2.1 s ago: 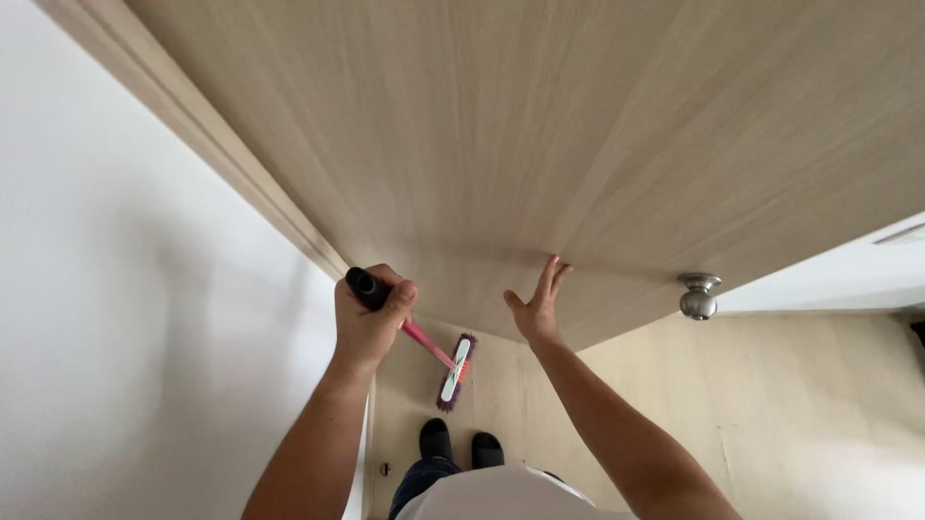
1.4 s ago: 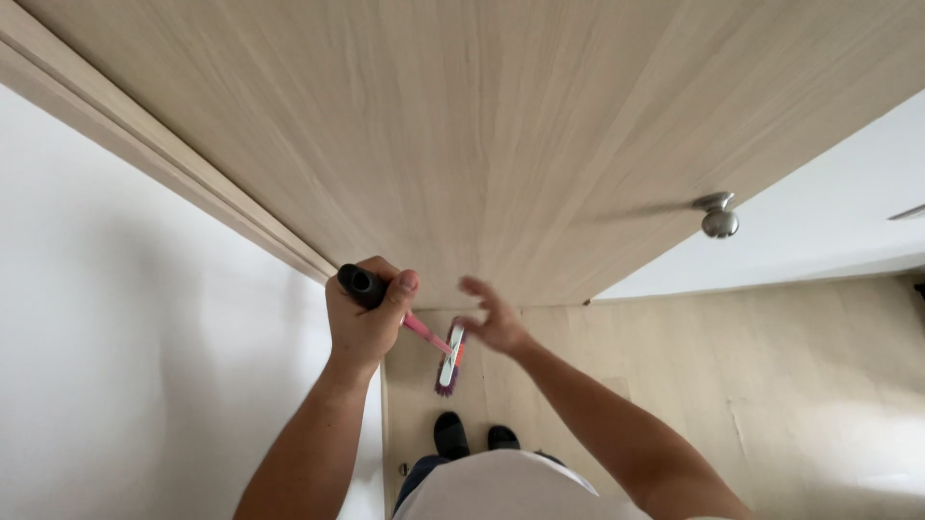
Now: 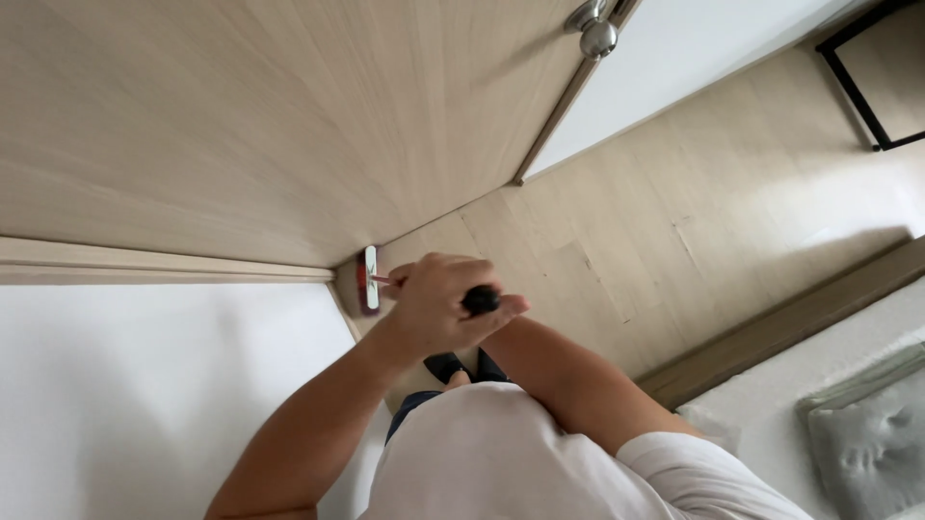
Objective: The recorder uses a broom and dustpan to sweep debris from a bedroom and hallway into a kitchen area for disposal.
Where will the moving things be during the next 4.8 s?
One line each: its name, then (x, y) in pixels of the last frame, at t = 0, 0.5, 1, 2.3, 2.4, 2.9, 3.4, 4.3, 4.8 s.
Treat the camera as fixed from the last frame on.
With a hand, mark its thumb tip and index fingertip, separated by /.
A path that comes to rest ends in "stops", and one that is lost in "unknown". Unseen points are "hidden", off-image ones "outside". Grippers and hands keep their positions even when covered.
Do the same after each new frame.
pink-handled broom: (399, 282) (513, 269) (483, 260) (585, 237) (581, 238) (566, 249) (601, 235) (629, 325) (574, 371)
left hand: (526, 310)/(481, 308) (517, 281)/(493, 295) (636, 304)/(594, 294) (657, 274)/(624, 277) (647, 252)/(610, 260) (713, 305)/(678, 299) (683, 217)/(645, 225) (822, 212)/(772, 266) (696, 425)/(642, 396)
right hand: (412, 293)/(418, 290) (489, 278)/(499, 275) (466, 271)/(464, 259) (537, 239)/(532, 236) (531, 241)/(533, 242) (523, 249)/(523, 236) (541, 242)/(549, 242) (576, 304)/(576, 309) (555, 333)/(543, 343)

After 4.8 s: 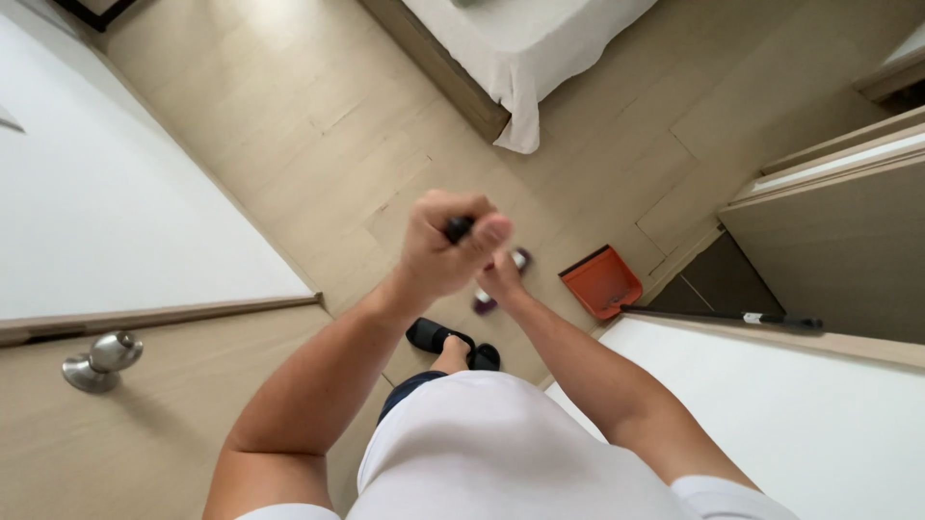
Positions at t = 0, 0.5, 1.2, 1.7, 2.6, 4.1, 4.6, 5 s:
pink-handled broom: (488, 263) (450, 267) (367, 153) (355, 125) (346, 99) (388, 66) (297, 35) (262, 16)
left hand: (499, 227)/(489, 254) (487, 307)/(468, 307) (362, 92)/(349, 130) outside/(221, 18) outside/(178, 10) outside outside outside
right hand: (460, 258)/(473, 265) (422, 238)/(409, 237) (349, 144)/(363, 164) (364, 165)/(373, 170) (358, 148)/(369, 149) (391, 126)/(403, 126) (321, 111)/(328, 103) (297, 103)/(306, 99)

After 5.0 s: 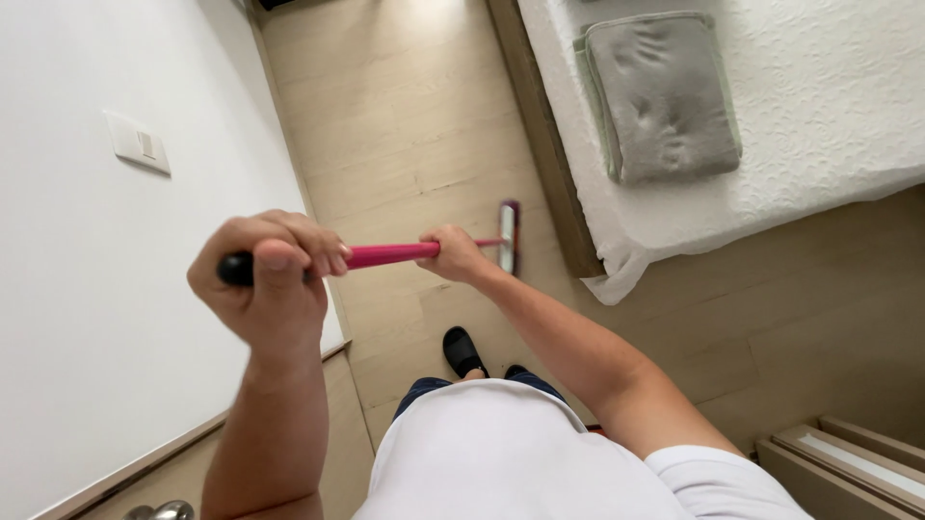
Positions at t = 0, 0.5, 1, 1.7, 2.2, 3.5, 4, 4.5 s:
pink-handled broom: (434, 250) (431, 249) (435, 242) (466, 332) (438, 307) (341, 408) (325, 309) (267, 319)
left hand: (274, 250)/(300, 261) (344, 215)/(360, 239) (375, 270)/(381, 300) (497, 283)/(477, 305) (447, 408)/(459, 416) outside (264, 366)/(273, 402) (161, 251)/(183, 286)
right hand: (418, 260)/(428, 259) (417, 259)/(423, 262) (410, 263)/(419, 255) (420, 342)/(403, 341) (430, 304)/(426, 299) (369, 396)/(369, 393) (353, 318)/(350, 311) (268, 345)/(254, 326)

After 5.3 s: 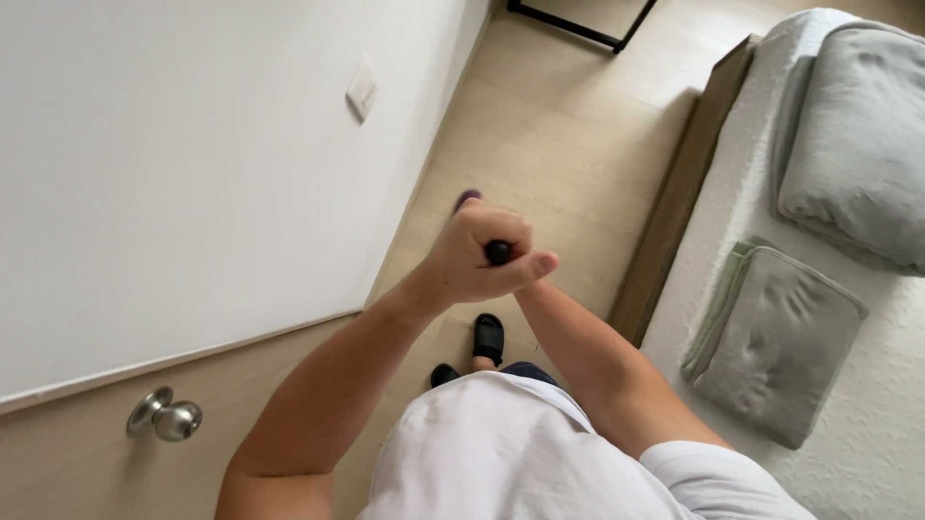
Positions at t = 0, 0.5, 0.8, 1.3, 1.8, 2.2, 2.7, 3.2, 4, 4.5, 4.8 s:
pink-handled broom: (480, 231) (548, 218) (582, 177) (595, 198) (590, 178) (568, 213) (584, 201) (571, 230) (633, 262) (659, 480) outside
left hand: (554, 261)/(500, 270) (648, 337)/(567, 294) (698, 267)/(635, 239) (678, 194)/(617, 219) (670, 223)/(594, 230) (647, 218)/(591, 239) (627, 220)/(577, 229) (663, 214)/(587, 228) (684, 295)/(655, 282) outside/(656, 496) outside
right hand: (491, 223)/(488, 246) (517, 202)/(522, 205) (531, 176)/(541, 182) (563, 174)/(556, 198) (559, 175)/(560, 193) (531, 198)/(528, 212) (552, 207)/(556, 205) (528, 205)/(537, 229) (610, 245)/(626, 249) (625, 439)/(648, 450) outside

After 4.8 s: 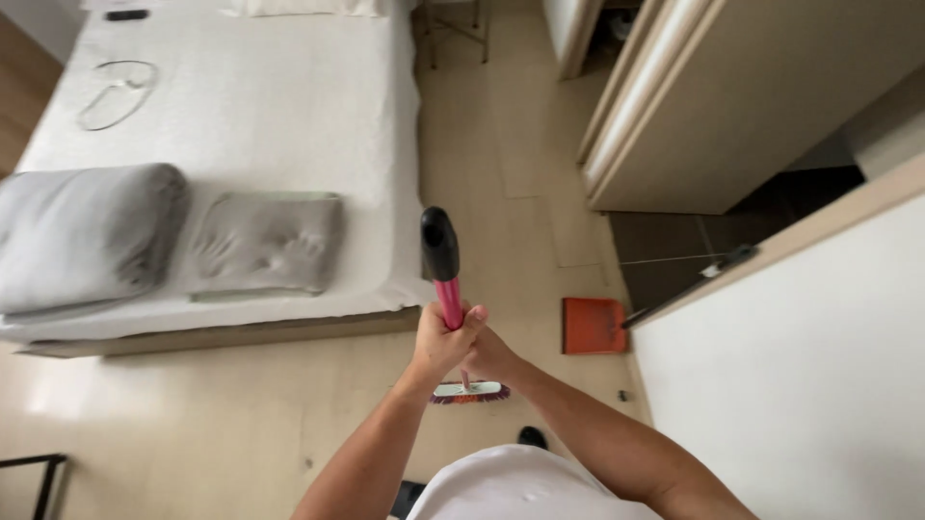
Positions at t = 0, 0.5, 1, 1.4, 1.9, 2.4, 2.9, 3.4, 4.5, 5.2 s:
pink-handled broom: (455, 326) (586, 251) (646, 176) (640, 169) (609, 165) (537, 199) (375, 392) outside outside outside
orange long-handled dustpan: (596, 326) (596, 326) (596, 326) (595, 325) (593, 324) (576, 302) (518, 339) (429, 398) (344, 423) (347, 434)
left hand: (485, 305)/(468, 330) (607, 226)/(592, 249) (678, 159)/(651, 178) (670, 156)/(642, 174) (633, 144)/(614, 170) (552, 164)/(540, 201) (352, 350)/(377, 381) outside outside outside
right hand: (444, 348)/(444, 337) (584, 289)/(584, 273) (715, 256)/(767, 243) (693, 268)/(726, 251) (665, 256)/(670, 252) (639, 205)/(643, 201) (515, 256)/(513, 247) (385, 364)/(382, 353) (231, 427)/(227, 418) (207, 462)/(207, 451)

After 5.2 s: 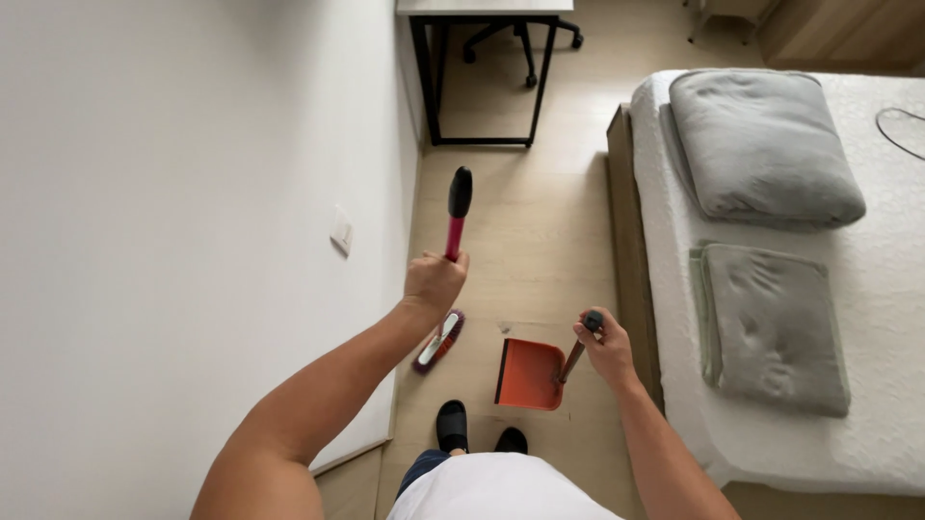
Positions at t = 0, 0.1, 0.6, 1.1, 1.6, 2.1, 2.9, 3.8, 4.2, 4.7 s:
pink-handled broom: (449, 274) (445, 274) (409, 289) (393, 354) (408, 268) (460, 232) (437, 268) (465, 271) (454, 298) (450, 260)
orange long-handled dustpan: (532, 376) (524, 373) (503, 368) (521, 370) (548, 356) (545, 343) (532, 355) (539, 366) (536, 381) (540, 381)
left hand: (449, 264)/(452, 255) (445, 265)/(448, 250) (391, 280)/(398, 276) (419, 360)/(407, 356) (421, 283)/(417, 276) (464, 244)/(465, 236) (454, 280)/(456, 276) (475, 286)/(478, 281) (468, 306)/(471, 309) (455, 275)/(458, 271)
right hand: (573, 322)/(579, 318) (570, 321)/(576, 317) (570, 322)/(575, 318) (592, 335)/(600, 335) (608, 349)/(615, 348) (586, 348)/(595, 350) (562, 353)/(573, 356) (570, 366)/(582, 368) stops

